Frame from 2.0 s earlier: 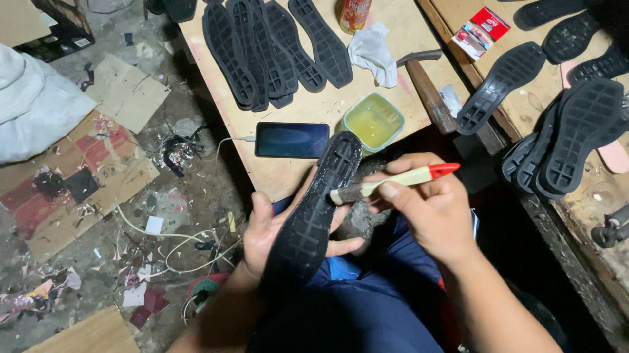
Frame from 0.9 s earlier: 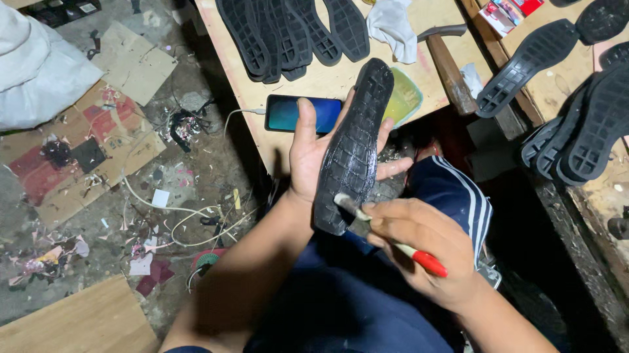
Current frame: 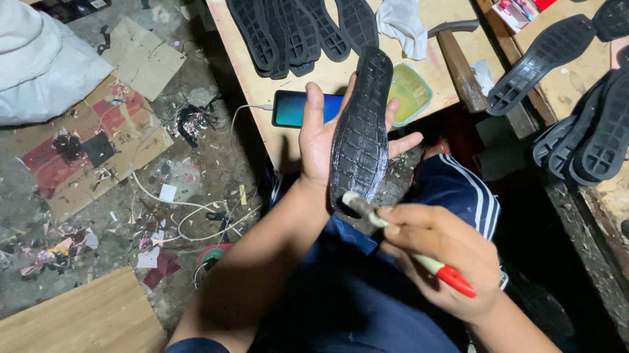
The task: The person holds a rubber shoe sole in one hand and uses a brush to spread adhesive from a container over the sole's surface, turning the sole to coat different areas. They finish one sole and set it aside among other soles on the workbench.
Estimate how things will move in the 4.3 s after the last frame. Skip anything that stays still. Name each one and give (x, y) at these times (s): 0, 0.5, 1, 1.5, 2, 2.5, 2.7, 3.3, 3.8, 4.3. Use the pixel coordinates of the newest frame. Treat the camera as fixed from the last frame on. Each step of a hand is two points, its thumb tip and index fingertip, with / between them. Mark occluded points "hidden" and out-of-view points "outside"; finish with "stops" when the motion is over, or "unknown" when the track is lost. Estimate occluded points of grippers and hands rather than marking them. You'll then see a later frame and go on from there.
black rubber shoe sole: (362, 131) (367, 123) (355, 117) (350, 127) (353, 118) (364, 148) (360, 158) (349, 162) (346, 193) (333, 208)
cream brush with red-tipped handle: (408, 245) (402, 248) (401, 279) (411, 238) (417, 253) (439, 224) (442, 225) (421, 244) (458, 192) (513, 161)
left hand: (307, 88)/(363, 71) (307, 78)/(370, 62) (290, 77)/(357, 48) (290, 86)/(345, 72) (286, 83)/(343, 57) (294, 110)/(372, 84) (294, 118)/(372, 101) (282, 120)/(366, 108) (287, 153)/(370, 135) (273, 166)/(362, 154)
right hand: (382, 247)/(389, 230) (390, 256)/(386, 242) (390, 274)/(385, 265) (400, 247)/(402, 230) (404, 263)/(406, 252) (422, 227)/(431, 215) (429, 224)/(437, 212) (407, 247)/(408, 238) (442, 193)/(452, 188) (501, 157)/(513, 153)

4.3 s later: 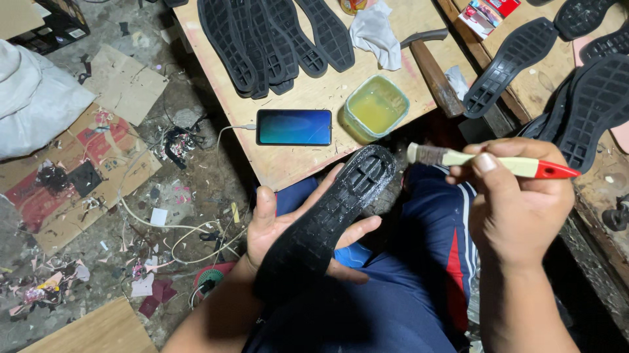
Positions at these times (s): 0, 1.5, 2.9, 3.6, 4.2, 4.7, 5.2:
black rubber shoe sole: (322, 224) (325, 226) (344, 147) (332, 127) (314, 191) (324, 193) (388, 201)
cream brush with red-tipped handle: (491, 164) (481, 162) (425, 242) (374, 270) (428, 104) (405, 96) (405, 96)
left hand: (259, 188)/(347, 168) (269, 189)/(350, 171) (289, 106)/(345, 81) (271, 89)/(326, 55) (254, 163)/(336, 143) (285, 164)/(335, 137) (391, 179)/(401, 143)
right hand: (479, 161)/(491, 156) (472, 160)/(483, 147) (423, 258)/(419, 235) (373, 284)/(370, 270) (415, 85)/(432, 69) (395, 87)/(416, 60) (433, 170)/(378, 169)

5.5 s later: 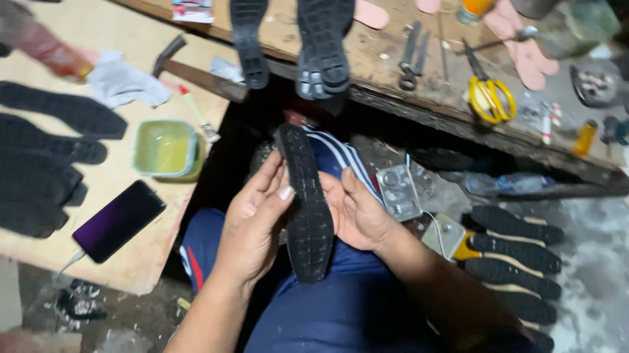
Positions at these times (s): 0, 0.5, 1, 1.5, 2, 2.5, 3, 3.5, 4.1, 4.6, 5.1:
black rubber shoe sole: (307, 204) (461, 201) (514, 338) outside outside outside outside hidden hidden hidden hidden
black rubber shoe sole: (250, 34) (250, 34) (250, 34) (250, 34) (250, 34) (250, 34) (250, 34) (250, 34) (254, 20) (217, 270) (219, 327)
left hand: (288, 191)/(282, 150) (264, 158)/(280, 156) (256, 162)/(268, 175) (260, 164)/(271, 176) (253, 168)/(266, 177) (250, 171)/(262, 179) (256, 180)/(267, 177) (240, 227)/(252, 210) (230, 273)/(243, 246) (227, 271)/(266, 246) (198, 298)/(204, 262)
right hand: (351, 165)/(293, 176) (498, 219)/(449, 184) (537, 329)/(529, 315) outside outside outside (504, 322)/(500, 326) (269, 143)/(274, 130) (266, 46)/(258, 41) (299, 223)/(275, 220) (193, 108)/(202, 94)

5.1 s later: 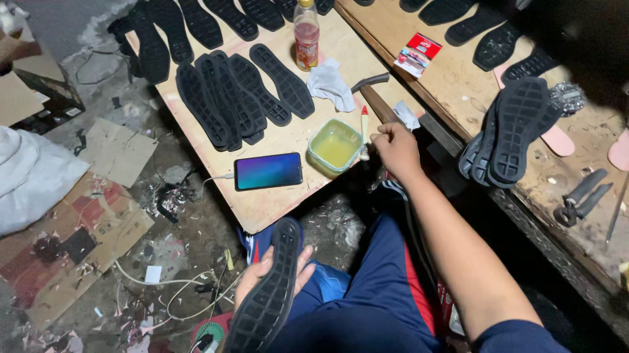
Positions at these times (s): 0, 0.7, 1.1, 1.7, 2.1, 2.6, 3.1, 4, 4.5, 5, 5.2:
black rubber shoe sole: (267, 292) (268, 279) (277, 277) (287, 264) (312, 255) (314, 257) (315, 255) (295, 254) (303, 260) (276, 255) (268, 251)
cream brush with red-tipped handle: (365, 131) (396, 110) (348, 137) (383, 158) (393, 197) (386, 209) (392, 211) (367, 246) (380, 173) (348, 143) (360, 141)
left hand: (270, 259)/(286, 236) (255, 267)/(276, 228) (272, 276)/(280, 223) (280, 260)/(291, 204) (307, 265)/(319, 195) (303, 280)/(320, 203) (303, 286)/(317, 207) (279, 265)/(307, 198) (291, 274)/(311, 208) (252, 269)/(287, 213) (241, 262)/(279, 202)
right hand: (364, 126)/(374, 120) (375, 106)/(385, 109) (332, 143)/(340, 133) (387, 148)/(380, 148) (383, 200)/(383, 186) (371, 208)/(373, 195) (378, 201)/(384, 192) (353, 246)/(353, 233) (363, 179)/(363, 168) (340, 149)/(344, 140) (356, 145)/(359, 138)

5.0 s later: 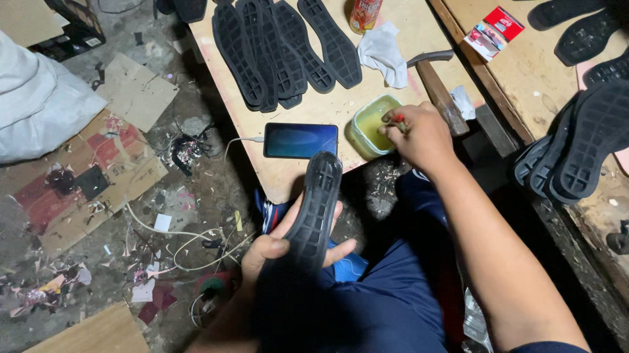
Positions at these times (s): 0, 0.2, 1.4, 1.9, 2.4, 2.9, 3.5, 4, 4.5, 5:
black rubber shoe sole: (303, 233) (294, 227) (328, 227) (326, 231) (306, 231) (313, 214) (342, 212) (347, 208) (345, 181) (360, 174)
cream brush with red-tipped handle: (393, 124) (411, 124) (444, 206) (460, 171) (397, 119) (440, 124) (447, 191) (433, 209) (449, 236) (444, 234)
left hand: (279, 246)/(317, 190) (268, 235)/(310, 176) (300, 247)/(353, 181) (291, 247)/(357, 182) (282, 244)/(323, 180) (282, 229)/(329, 159) (311, 229)/(359, 151) (312, 219)/(361, 158) (306, 187)/(359, 128) (320, 192)/(368, 129)
right hand: (381, 128)/(388, 119) (404, 128)/(408, 120) (417, 210)/(424, 195) (439, 177)/(447, 162) (386, 126)/(392, 117) (433, 122)/(431, 112) (430, 194)/(433, 179) (413, 215)/(417, 202) (432, 244)/(438, 229) (424, 236)/(430, 223)

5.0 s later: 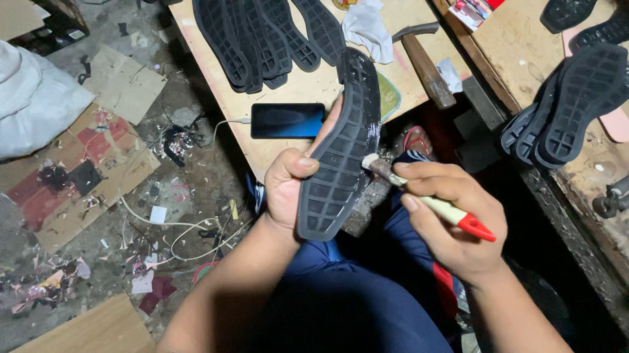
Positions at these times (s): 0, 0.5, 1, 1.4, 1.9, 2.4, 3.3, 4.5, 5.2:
black rubber shoe sole: (344, 145) (342, 132) (347, 123) (366, 143) (370, 147) (366, 139) (325, 124) (318, 165) (341, 151)
cream brush with red-tipped handle: (429, 200) (413, 227) (399, 248) (405, 232) (401, 222) (389, 245) (432, 244) (434, 125) (390, 221)
left hand: (304, 163)/(351, 101) (302, 146)/(339, 76) (310, 145)/(338, 75) (328, 149)/(374, 88) (335, 149)/(375, 97) (331, 142)/(366, 89) (288, 140)/(317, 66) (258, 141)/(322, 111) (284, 137)/(335, 101)
right hand: (410, 203)/(414, 190) (398, 236)/(398, 214) (379, 245)/(380, 228) (392, 241)/(392, 218) (388, 231)/(388, 210) (380, 254)/(376, 238) (413, 238)/(411, 224) (434, 116)/(428, 116) (371, 224)/(376, 211)

